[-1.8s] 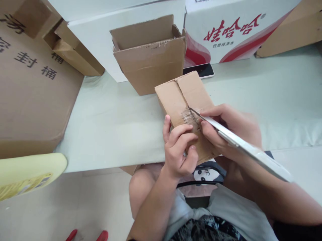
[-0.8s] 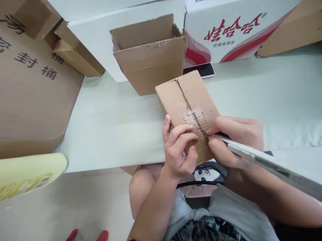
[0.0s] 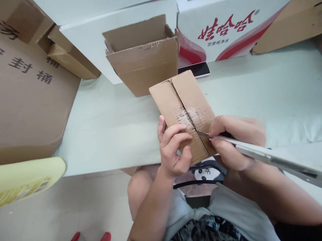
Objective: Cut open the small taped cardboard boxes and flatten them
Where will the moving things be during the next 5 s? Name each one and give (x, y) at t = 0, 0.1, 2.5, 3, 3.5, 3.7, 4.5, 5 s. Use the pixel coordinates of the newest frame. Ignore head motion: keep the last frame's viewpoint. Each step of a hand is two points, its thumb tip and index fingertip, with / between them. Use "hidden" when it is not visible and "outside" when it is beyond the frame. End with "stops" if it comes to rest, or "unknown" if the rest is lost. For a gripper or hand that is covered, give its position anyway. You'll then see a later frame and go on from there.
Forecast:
small taped cardboard box: (184, 114) (184, 114) (183, 113) (187, 116) (188, 116) (188, 116) (172, 115) (172, 106)
white utility knife: (262, 156) (262, 156) (289, 124) (276, 121) (265, 124) (267, 123) (235, 115) (227, 118)
left hand: (185, 145)/(190, 140) (186, 145)/(191, 140) (182, 142)/(184, 136) (177, 138)/(175, 132) (179, 139)/(173, 134) (177, 139)/(182, 135) (149, 140)/(151, 129) (156, 132)/(163, 127)
right hand: (215, 139)/(219, 145) (215, 140)/(219, 145) (225, 124)/(236, 126) (227, 123)/(233, 123) (223, 123)/(235, 124) (221, 118)/(232, 124) (214, 98)/(219, 101) (207, 107)/(209, 108)

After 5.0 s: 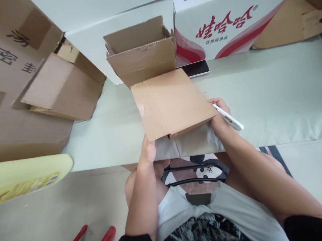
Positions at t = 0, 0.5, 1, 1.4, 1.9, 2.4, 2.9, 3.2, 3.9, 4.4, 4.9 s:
left hand: (154, 129)/(162, 125) (172, 136)/(161, 122) (172, 131)/(159, 120) (172, 132)/(160, 125) (172, 133)/(160, 123) (173, 133)/(162, 124) (181, 136)/(173, 128) (180, 135)/(174, 129) (180, 136)/(172, 128) (180, 135)/(171, 125) (179, 135)/(172, 127)
right hand: (206, 105)/(208, 106) (216, 102)/(213, 104) (214, 105)/(206, 108) (208, 103)/(207, 107) (207, 107)/(207, 108) stops

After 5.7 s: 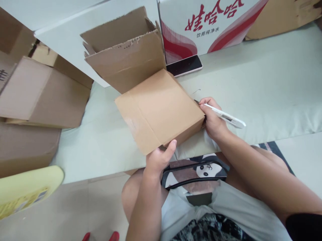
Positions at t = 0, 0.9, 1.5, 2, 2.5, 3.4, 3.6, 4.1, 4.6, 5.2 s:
small taped cardboard box: (160, 110) (161, 110) (161, 110) (161, 110) (161, 110) (163, 111) (166, 109) (165, 109) (168, 103) (169, 104)
white utility knife: (221, 114) (222, 115) (221, 115) (221, 114) (222, 115) (225, 115) (232, 109) (232, 110) (237, 111) (229, 120)
left hand: (174, 140)/(167, 130) (174, 139)/(166, 129) (174, 139)/(167, 130) (174, 138)/(167, 131) (175, 139)/(167, 128) (175, 138)/(165, 128) (177, 138)/(170, 130) (164, 144)/(168, 144) (148, 128)/(145, 125) (148, 128)/(145, 128)
right hand: (199, 105)/(201, 107) (198, 106)/(201, 107) (198, 106)/(201, 107) (199, 106)/(201, 107) (198, 105)/(202, 107) (203, 103)/(206, 105) (205, 101)/(212, 101) (202, 102)/(211, 101) (206, 104)/(213, 103) (206, 108)/(210, 108)

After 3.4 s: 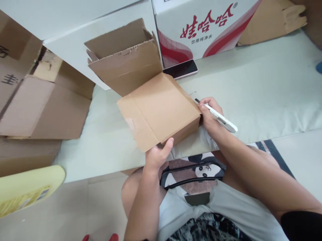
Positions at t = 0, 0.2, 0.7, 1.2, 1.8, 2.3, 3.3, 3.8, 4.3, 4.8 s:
small taped cardboard box: (160, 112) (163, 110) (162, 111) (165, 105) (166, 106) (165, 105) (163, 106) (165, 105) (163, 106) (158, 95)
white utility knife: (218, 116) (224, 110) (224, 110) (228, 112) (221, 120) (221, 120) (221, 122) (223, 120) (219, 122) (221, 122)
left hand: (171, 138)/(163, 128) (174, 138)/(167, 130) (161, 143)/(165, 143) (146, 128)/(144, 126) (146, 129)/(143, 128) (131, 117)/(135, 119) (131, 123)/(131, 123) (126, 136)/(139, 126) (138, 131)/(140, 119) (150, 135)/(143, 122)
right hand: (197, 104)/(201, 106) (199, 103)/(206, 103) (196, 104)/(205, 103) (200, 106)/(207, 104) (200, 109)/(204, 109) (198, 111)/(201, 110) (200, 110)/(203, 110) (202, 110)/(204, 109) (199, 112)/(200, 111) (201, 111)/(203, 110)

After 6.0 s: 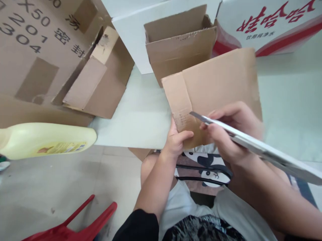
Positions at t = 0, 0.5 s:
small taped cardboard box: (214, 95) (207, 101)
white utility knife: (254, 146) (216, 142)
right hand: (207, 124)/(210, 121) (188, 125)/(190, 125)

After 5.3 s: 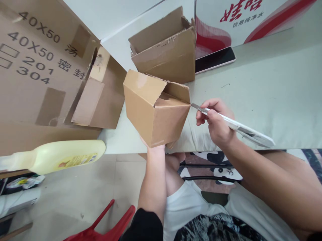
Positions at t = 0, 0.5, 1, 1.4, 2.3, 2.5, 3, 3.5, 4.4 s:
small taped cardboard box: hidden hidden (163, 107) (162, 104) (166, 102) (171, 100) (179, 94) (177, 105) (179, 106)
white utility knife: (233, 125) (232, 128) (226, 132) (222, 129) (247, 119) (254, 116) (255, 113) (249, 108) (264, 122)
right hand: (205, 109)/(201, 110) (202, 112)/(201, 112) (199, 118)/(199, 117) (198, 114)/(194, 109) (227, 102)/(212, 101) (242, 102)/(216, 99) (252, 98)/(212, 101) (255, 91)/(215, 101) (253, 106)/(228, 111)

